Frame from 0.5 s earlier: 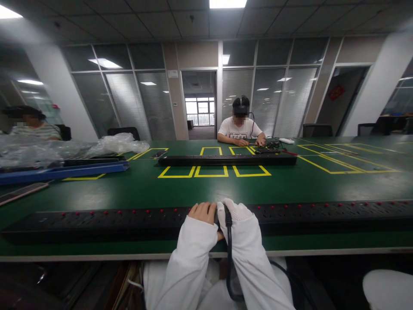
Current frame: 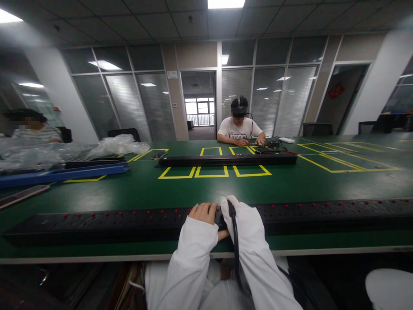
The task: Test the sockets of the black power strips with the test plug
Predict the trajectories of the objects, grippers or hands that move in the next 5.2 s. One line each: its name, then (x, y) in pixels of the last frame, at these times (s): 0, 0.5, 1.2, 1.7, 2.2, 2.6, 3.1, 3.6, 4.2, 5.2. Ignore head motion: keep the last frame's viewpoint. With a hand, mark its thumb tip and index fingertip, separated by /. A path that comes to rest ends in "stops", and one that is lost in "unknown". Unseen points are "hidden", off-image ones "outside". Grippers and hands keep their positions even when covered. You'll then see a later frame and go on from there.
black test plug with cable: (231, 212) (232, 216) (250, 208) (240, 209) (235, 216) (234, 217) (223, 219) stops
long black power strip with red indicator lights: (177, 223) (176, 223) (174, 223) (175, 222) (175, 224) (174, 222) (164, 223) stops
left hand: (224, 227)/(217, 205) (226, 228)/(217, 205) (229, 228)/(213, 204) (241, 228)/(225, 203) (234, 228)/(225, 204) (226, 225)/(223, 203) (215, 227)/(214, 206) stops
right hand: (223, 203)/(230, 202) (224, 205)/(226, 202) (245, 196)/(246, 202) (232, 204)/(237, 201) (228, 209)/(234, 205) (226, 211)/(234, 204) (216, 215)/(225, 206) stops

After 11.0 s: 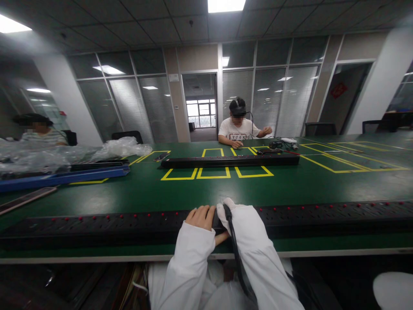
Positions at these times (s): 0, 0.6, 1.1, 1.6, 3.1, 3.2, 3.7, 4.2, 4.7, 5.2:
black test plug with cable: (228, 214) (230, 212) (265, 217) (246, 214) (225, 222) stops
long black power strip with red indicator lights: (166, 226) (166, 227) (168, 226) (164, 228) (154, 229) stops
left hand: (220, 229)/(215, 207) (225, 228)/(216, 206) (231, 230)/(215, 207) (240, 232)/(225, 206) (217, 234)/(215, 209) stops
right hand: (223, 207)/(228, 208) (221, 203)/(224, 206) (258, 206)/(254, 206) (237, 210)/(243, 205) (222, 210)/(223, 211) (223, 212)/(225, 209) (219, 217)/(227, 206) stops

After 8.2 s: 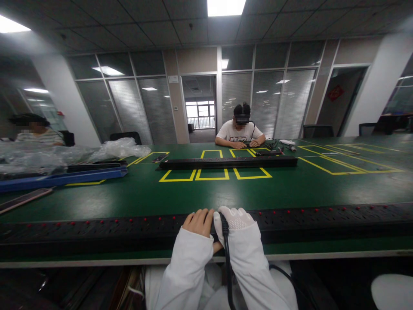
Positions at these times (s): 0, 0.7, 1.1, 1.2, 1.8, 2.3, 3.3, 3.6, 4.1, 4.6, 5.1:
black test plug with cable: (224, 225) (224, 225) (224, 225) (224, 225) (224, 224) (224, 225) (224, 217) (224, 225) (225, 225) (232, 224) (248, 218)
left hand: (214, 236)/(213, 210) (214, 236)/(213, 210) (215, 236)/(214, 210) (215, 236)/(214, 210) (215, 235)/(214, 210) (215, 236)/(213, 211) (217, 235)/(213, 211) (217, 236)/(213, 211) (220, 236)/(213, 210) (223, 235)/(214, 210) (228, 236)/(213, 210)
right hand: (216, 218)/(225, 208) (217, 219)/(225, 209) (216, 220)/(225, 209) (217, 220)/(225, 208) (217, 219)/(225, 208) (218, 218)/(225, 208) (218, 216)/(226, 208) (218, 216)/(222, 211) (220, 215)/(219, 211) (226, 214)/(223, 206) (244, 207)/(243, 209)

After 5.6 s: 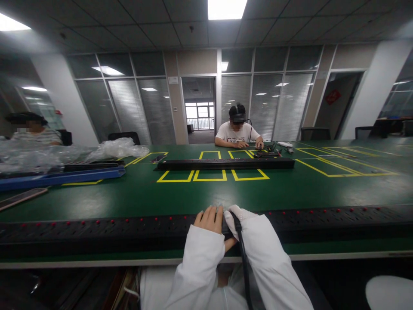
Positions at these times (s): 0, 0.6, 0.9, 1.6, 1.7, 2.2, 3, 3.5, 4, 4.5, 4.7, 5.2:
black test plug with cable: (236, 222) (236, 226) (225, 225) (220, 227) stops
long black power strip with red indicator lights: (149, 231) (149, 232) (140, 231) (136, 233) stops
left hand: (234, 235)/(223, 207) (224, 234)/(221, 210) (214, 232)/(213, 210) (213, 234)/(209, 209) stops
right hand: (227, 216)/(233, 213) (226, 219)/(233, 212) (219, 220)/(227, 211) (215, 215)/(216, 213) (215, 216)/(216, 214) (212, 219)/(222, 211) (216, 216)/(216, 214) stops

